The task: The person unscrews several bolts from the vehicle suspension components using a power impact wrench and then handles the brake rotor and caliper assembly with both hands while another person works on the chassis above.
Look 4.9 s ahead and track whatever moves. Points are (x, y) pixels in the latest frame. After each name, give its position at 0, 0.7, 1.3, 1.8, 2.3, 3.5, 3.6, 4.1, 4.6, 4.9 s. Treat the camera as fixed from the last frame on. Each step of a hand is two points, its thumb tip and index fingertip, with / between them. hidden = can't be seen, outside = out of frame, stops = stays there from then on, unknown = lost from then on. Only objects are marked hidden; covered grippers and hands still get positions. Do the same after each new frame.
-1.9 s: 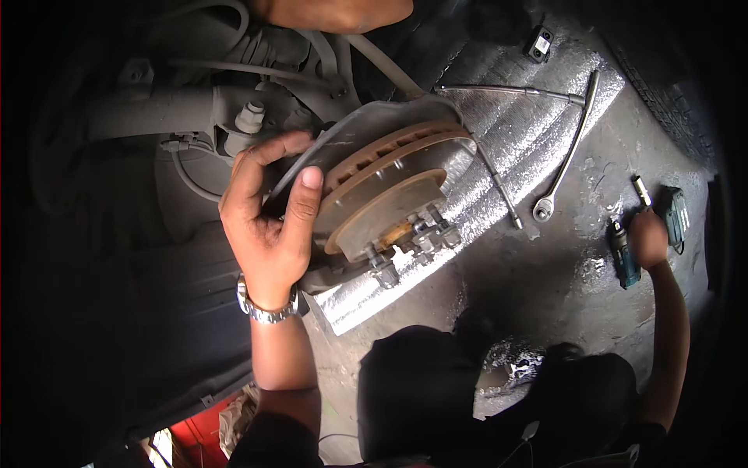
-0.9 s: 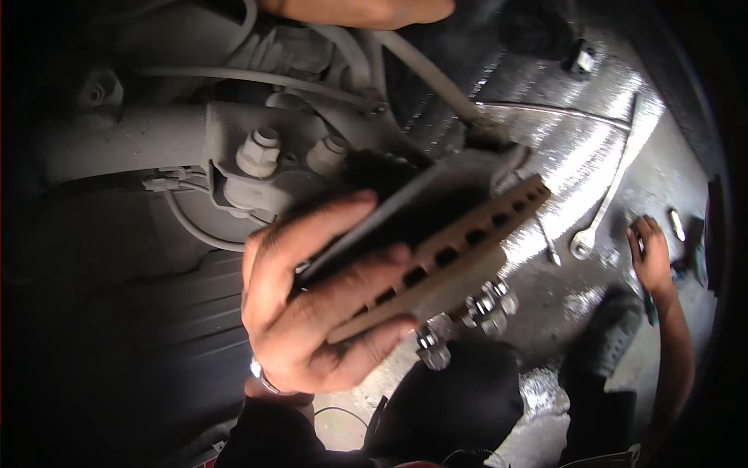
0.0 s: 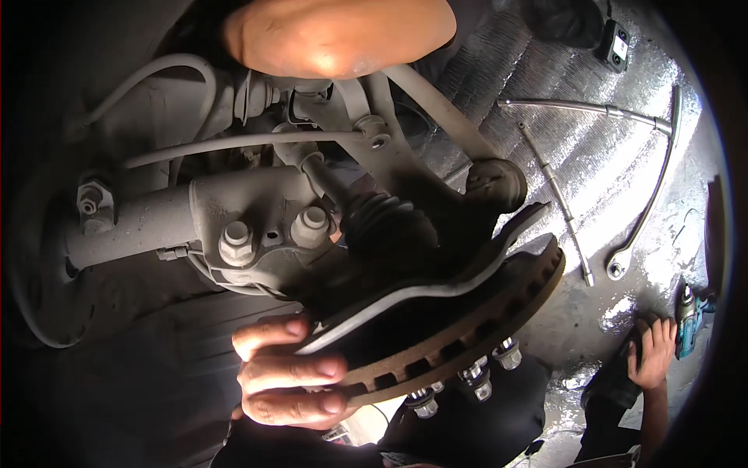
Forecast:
rusty brake rotor and caliper assembly: (442, 322) (444, 334) (439, 331) (437, 327) (439, 327) (422, 335) (420, 335) (423, 337) (436, 332) (437, 331)
left hand: (363, 395)/(335, 397) (342, 421)/(332, 403) (352, 399)/(340, 399) (363, 390)/(344, 395) (367, 391)/(347, 394) (374, 386)/(370, 388) (375, 386)/(371, 387) (374, 390)/(372, 391) (377, 395)/(370, 397) (381, 388)/(368, 391)

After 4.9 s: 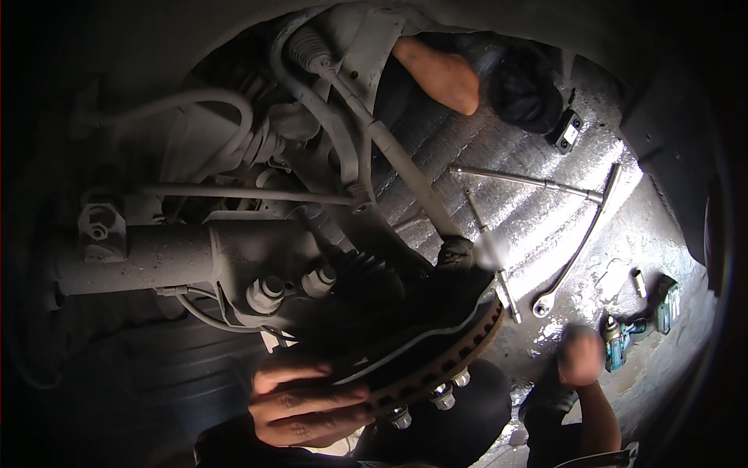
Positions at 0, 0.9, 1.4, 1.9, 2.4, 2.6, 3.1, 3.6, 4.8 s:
rusty brake rotor and caliper assembly: (413, 359) (411, 361) (409, 356) (410, 361) (400, 363) (399, 368) (382, 377) (395, 367) (410, 364)
left hand: (369, 407)/(367, 408) (373, 410)/(369, 406) (371, 406)/(366, 404) (372, 409)/(372, 414) (371, 410)/(376, 411) (368, 412)/(382, 405) (372, 416)/(381, 403) (367, 412)/(376, 401) (364, 415)/(371, 414)

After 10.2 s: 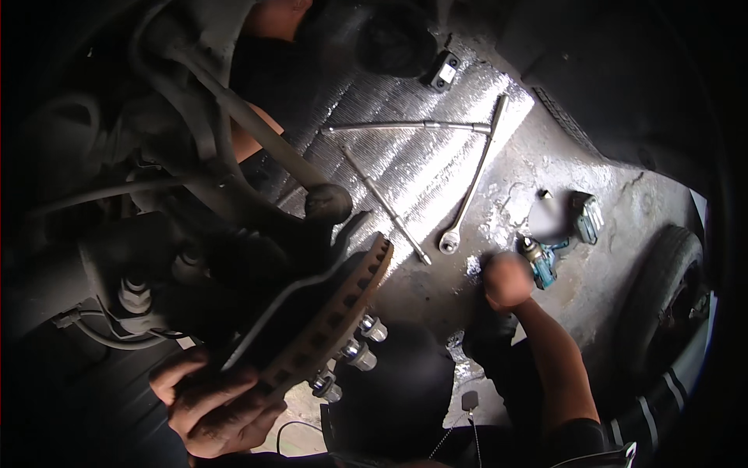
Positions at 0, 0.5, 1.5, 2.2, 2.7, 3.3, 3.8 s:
teal cordless impact wrench: (557, 243) (557, 243) (557, 248) (563, 242) (492, 150) (484, 143) (483, 147)
rusty brake rotor and caliper assembly: (313, 328) (300, 313) (297, 301) (285, 303) stops
left hand: (283, 400)/(264, 395) (287, 398)/(258, 387) (260, 386)/(231, 356) (443, 432)/(442, 415) (447, 427)/(441, 406) (438, 413)/(431, 393) (437, 405)/(432, 385)
right hand: (491, 289)/(492, 277) (488, 287)/(491, 270) (563, 257)/(551, 238) (570, 249)/(552, 233) (502, 172)/(482, 133) (485, 161)/(466, 128) (484, 160)/(468, 132)

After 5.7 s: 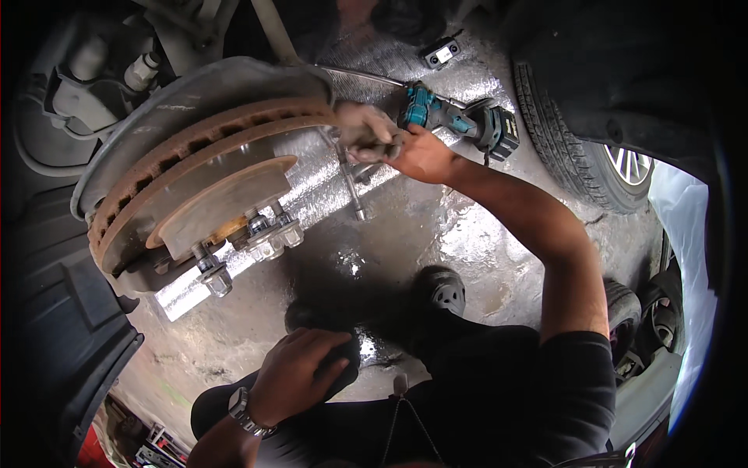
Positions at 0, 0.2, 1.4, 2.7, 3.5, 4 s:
teal cordless impact wrench: (456, 121) (456, 121) (462, 120) (469, 137) (479, 124) (479, 124)
long chrome ratchet wrench: (388, 157) (380, 137) (414, 128) hidden hidden hidden
left hand: (342, 360)/(345, 336) (343, 358)/(346, 334) (339, 365)/(339, 337) (342, 353)/(344, 323) (176, 323)/(123, 294) (143, 288)/(115, 243)
right hand: (397, 159)/(388, 153) (381, 139)/(377, 134) (459, 142)/(469, 109) (482, 149)/(472, 130) (388, 78)/(376, 61) (267, 73)/(296, 83)

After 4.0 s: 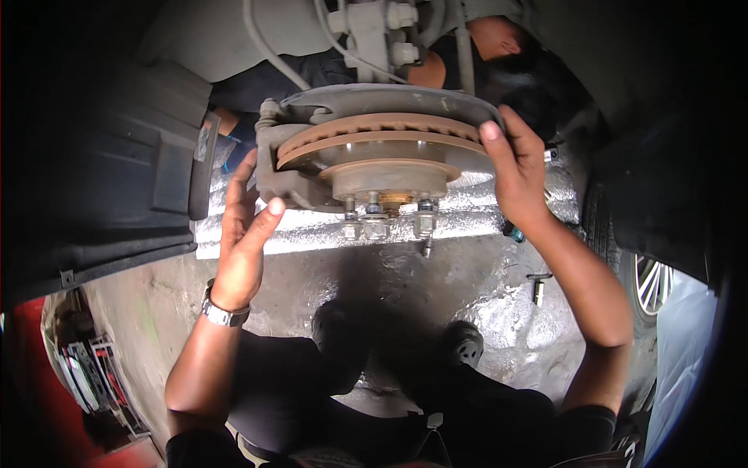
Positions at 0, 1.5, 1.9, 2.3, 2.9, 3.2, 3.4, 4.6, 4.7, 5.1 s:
rusty brake rotor and caliper assembly: (380, 158) (376, 192) (374, 189) (345, 195) (338, 195) (327, 201) (329, 198) (366, 160) stops
left hand: (279, 200)/(255, 152) (231, 179)/(263, 162) (261, 175)/(230, 139) (212, 160)/(209, 130) (248, 156)/(225, 116) (216, 172)/(195, 144) (214, 168)/(197, 141) (255, 203)/(247, 162) (255, 208)/(249, 161) (242, 210)/(246, 163)
right hand: (480, 123)/(482, 137) (476, 162)/(483, 141) (469, 174)/(474, 141) (452, 177)/(474, 151) (453, 174)/(467, 154) (453, 169)/(467, 153) (457, 166)/(472, 154) (467, 137)/(474, 129) stops

